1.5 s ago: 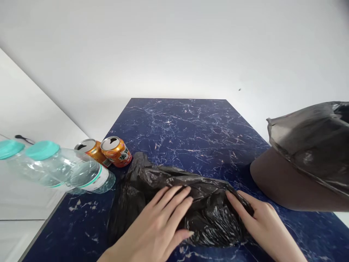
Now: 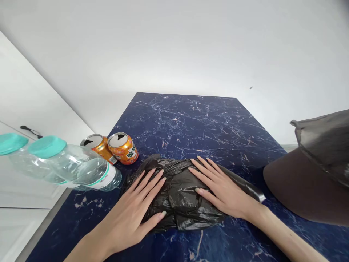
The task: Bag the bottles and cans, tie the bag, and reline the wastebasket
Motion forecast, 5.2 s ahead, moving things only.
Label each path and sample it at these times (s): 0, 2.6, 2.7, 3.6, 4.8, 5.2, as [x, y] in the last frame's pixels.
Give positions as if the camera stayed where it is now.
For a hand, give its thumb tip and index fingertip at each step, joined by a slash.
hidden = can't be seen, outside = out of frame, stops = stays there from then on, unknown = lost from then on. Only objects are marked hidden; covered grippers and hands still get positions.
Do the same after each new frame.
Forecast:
black plastic bag: [180, 195] [228, 237] [226, 219] [243, 198] [230, 146] [228, 132]
left hand: [161, 211]/[168, 180] [173, 256]/[185, 226] [180, 255]/[183, 210] [189, 190]/[191, 178] [192, 161]/[192, 154] [188, 158]/[190, 155]

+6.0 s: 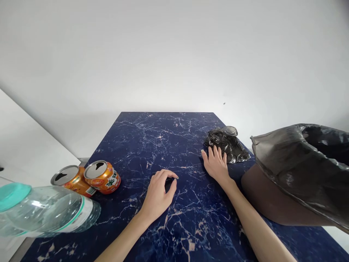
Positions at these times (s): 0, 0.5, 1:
left hand: [174, 180]/[178, 181] [176, 175]/[176, 177] [176, 173]/[176, 178]
right hand: [204, 153]/[211, 148] [179, 165]/[177, 156] [179, 165]/[176, 156]

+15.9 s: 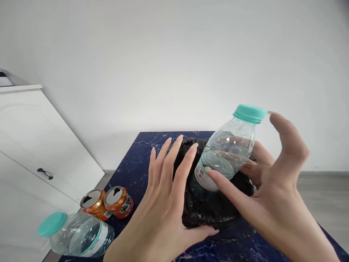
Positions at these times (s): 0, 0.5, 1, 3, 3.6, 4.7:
clear plastic bottle with teal cap: [225, 153] [220, 156] [188, 177] stops
clear plastic bottle with teal cap: [79, 234] [79, 234] [79, 234] hidden hidden [225, 180]
left hand: [210, 220]/[198, 146] [201, 223]/[200, 152] [200, 224]/[199, 155] unknown
right hand: [219, 170]/[263, 119] [210, 172]/[250, 123] [209, 168]/[222, 132] unknown

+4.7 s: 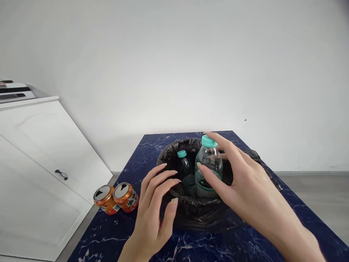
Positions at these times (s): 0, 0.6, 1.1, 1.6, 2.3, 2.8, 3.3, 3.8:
clear plastic bottle with teal cap: [208, 169] [201, 168] [198, 170] [199, 176] stops
left hand: [172, 195]/[181, 182] [180, 204]/[182, 186] [192, 210]/[188, 194] [192, 209]/[186, 191] [189, 210]/[186, 191] [163, 211]/[165, 186] [107, 189]/[105, 180] [108, 204]/[104, 189]
right hand: [202, 165]/[205, 134] [206, 156]/[212, 134] [210, 153]/[218, 147] [207, 160]/[210, 156] [212, 158]/[211, 145] [205, 165]/[202, 164] [196, 172]/[196, 181] [216, 163]/[218, 183]

